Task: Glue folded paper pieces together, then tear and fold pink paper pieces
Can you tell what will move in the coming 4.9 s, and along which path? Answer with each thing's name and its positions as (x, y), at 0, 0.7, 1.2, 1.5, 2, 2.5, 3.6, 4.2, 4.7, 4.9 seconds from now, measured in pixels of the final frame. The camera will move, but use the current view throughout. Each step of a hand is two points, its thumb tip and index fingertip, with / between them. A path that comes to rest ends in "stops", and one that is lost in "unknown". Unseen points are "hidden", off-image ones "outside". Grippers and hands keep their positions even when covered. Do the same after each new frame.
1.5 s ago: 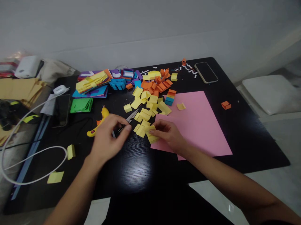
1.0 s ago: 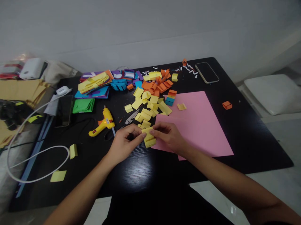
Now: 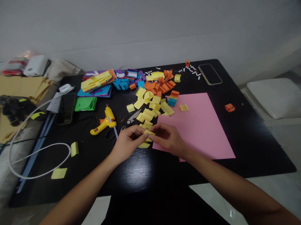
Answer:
yellow hot glue gun: (108, 120) (108, 120) (109, 118) (111, 119) (126, 120) (135, 130) (125, 124) (111, 118) (109, 120) (109, 120)
folded yellow paper piece: (149, 133) (152, 129) (155, 125) (153, 124) (154, 122) (154, 123) (154, 121) (154, 126) (151, 131) (149, 131)
left hand: (149, 134)/(147, 136) (119, 117)/(120, 121) (109, 121)/(105, 117) (107, 126)/(106, 119) (122, 129)/(123, 120) (134, 135)/(133, 136) (127, 129)/(127, 123) (109, 123)/(106, 116) (147, 133)/(145, 134) (148, 131)/(145, 133)
right hand: (148, 137)/(150, 132) (153, 128)/(156, 127) (152, 131)/(155, 123) (154, 127)/(155, 122) (156, 124)/(158, 120) (155, 126)/(157, 121) (156, 125)/(158, 120) (154, 127)/(158, 123) (149, 135)/(152, 129) (148, 134)/(150, 130)

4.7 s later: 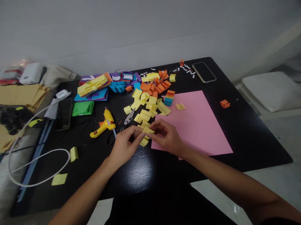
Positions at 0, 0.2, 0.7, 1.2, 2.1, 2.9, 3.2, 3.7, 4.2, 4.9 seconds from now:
folded yellow paper piece: (148, 131) (147, 131) (146, 132) (147, 133) (147, 133) (146, 139) (143, 131) (145, 134) (147, 139) (146, 141)
chain of folded orange paper pieces: (164, 76) (164, 76) (164, 76) (164, 76) (164, 76) (164, 76) (164, 76) (161, 76) (164, 69) (140, 127)
left hand: (145, 134)/(143, 135) (145, 132)/(143, 134) (144, 132)/(143, 135) (145, 133)/(143, 138) (143, 131)/(143, 138) (141, 134)/(138, 143) (138, 130)/(140, 134) (140, 133)/(142, 137) (145, 137)/(145, 141) (141, 133)/(140, 132)
right hand: (146, 135)/(150, 129) (146, 135)/(148, 131) (146, 135)/(148, 133) (146, 134)/(149, 136) (148, 133)/(150, 136) (152, 122)/(152, 129) (158, 109)/(158, 112) (164, 76)/(162, 79) (168, 72)/(169, 69) (145, 134)/(145, 124)

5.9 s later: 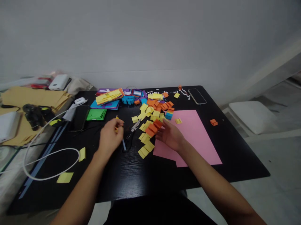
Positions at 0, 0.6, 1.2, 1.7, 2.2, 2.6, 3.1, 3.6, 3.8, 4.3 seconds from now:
yellow hot glue gun: (117, 126) (118, 126) (129, 130) (130, 131) (135, 134) (139, 136) (139, 136) (138, 134) (135, 132) (135, 133)
chain of folded orange paper pieces: (154, 128) (158, 129) (159, 123) stops
left hand: (123, 126)/(123, 124) (116, 131)/(113, 126) (132, 133)/(132, 130) (133, 133)/(132, 131) (137, 137)/(137, 135) (141, 139)/(136, 142) (141, 139)/(136, 142) (139, 137)/(134, 140) (137, 135)/(132, 139) (136, 137)/(134, 135)
right hand: (160, 118)/(156, 123) (157, 124)/(157, 124) (157, 127)/(164, 117) (157, 126)/(161, 127) (156, 127)/(157, 124) (157, 127)/(156, 125) (157, 127)/(155, 125) (157, 127)/(155, 125) (157, 127)/(155, 125) (158, 127)/(157, 125)

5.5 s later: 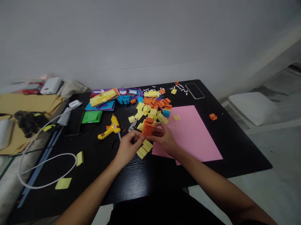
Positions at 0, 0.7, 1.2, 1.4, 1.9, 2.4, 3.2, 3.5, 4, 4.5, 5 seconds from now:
yellow hot glue gun: (113, 127) (114, 125) (116, 122) (120, 129) (131, 135) (130, 135) (119, 127) (115, 127) (112, 128) stops
chain of folded orange paper pieces: (148, 128) (152, 122) (151, 121) (150, 123) (146, 124) (146, 125) (148, 124) (147, 125) (146, 128) (147, 130) (149, 129)
left hand: (144, 136)/(142, 140) (109, 132)/(104, 125) (111, 131)/(113, 123) (123, 132)/(121, 130) (134, 139)/(128, 142) (133, 138)/(126, 142) (116, 133)/(117, 127) (110, 132)/(110, 125) (144, 135)/(142, 138) (146, 136)/(144, 139) (128, 129)/(130, 129)
right hand: (146, 138)/(155, 128) (149, 130)/(157, 127) (150, 131)/(152, 129) (150, 131)/(152, 130) (150, 134)/(149, 134) (150, 134)/(150, 133) (150, 132)/(153, 128) (149, 134)/(154, 126) (146, 138)/(149, 129) (147, 136)/(148, 133) (149, 134)/(157, 124)

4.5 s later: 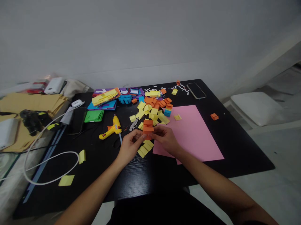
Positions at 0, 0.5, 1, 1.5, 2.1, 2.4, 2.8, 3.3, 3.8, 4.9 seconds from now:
yellow hot glue gun: (114, 128) (114, 128) (117, 125) (136, 135) (138, 134) (136, 132) (134, 131) (112, 124) stops
chain of folded orange paper pieces: (148, 129) (150, 129) (150, 128) (152, 126) (150, 126) (151, 126) (151, 126) (151, 126) (145, 134) (148, 139)
left hand: (147, 135)/(145, 138) (129, 128)/(131, 128) (113, 130)/(112, 124) (139, 138)/(138, 138) (140, 138)/(135, 141) (139, 136)/(134, 140) (137, 135)/(132, 138) (107, 130)/(106, 124) (143, 131)/(142, 137) (137, 132)/(138, 135)
right hand: (148, 135)/(149, 132) (150, 133)/(158, 124) (151, 130)/(155, 122) (152, 129)/(155, 122) (150, 130)/(153, 123) (151, 130)/(154, 123) (152, 129)/(155, 122) (151, 130)/(154, 123) (146, 139)/(148, 131) (149, 135)/(151, 129)

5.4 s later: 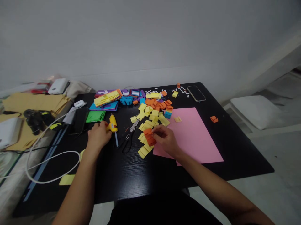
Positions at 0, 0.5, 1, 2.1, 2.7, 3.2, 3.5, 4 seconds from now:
yellow hot glue gun: (112, 124) (133, 135) (135, 135) (122, 127) (118, 129) stops
chain of folded orange paper pieces: (150, 137) (151, 136) (151, 136) (152, 134) (147, 141) (147, 141) (147, 140) (143, 144)
left hand: (109, 130)/(107, 125) (134, 138)/(134, 136) (137, 139)/(131, 142) (120, 133)/(120, 129) (146, 137)/(143, 137) (147, 137)/(145, 139) (147, 136)/(145, 138) (146, 139)/(143, 142)
right hand: (152, 135)/(153, 133) (154, 134)/(154, 132) (154, 134)/(153, 132) (154, 131)/(156, 127) (148, 139)/(148, 134) (147, 136)/(148, 136) (147, 136)/(148, 136) (152, 131)/(153, 131)

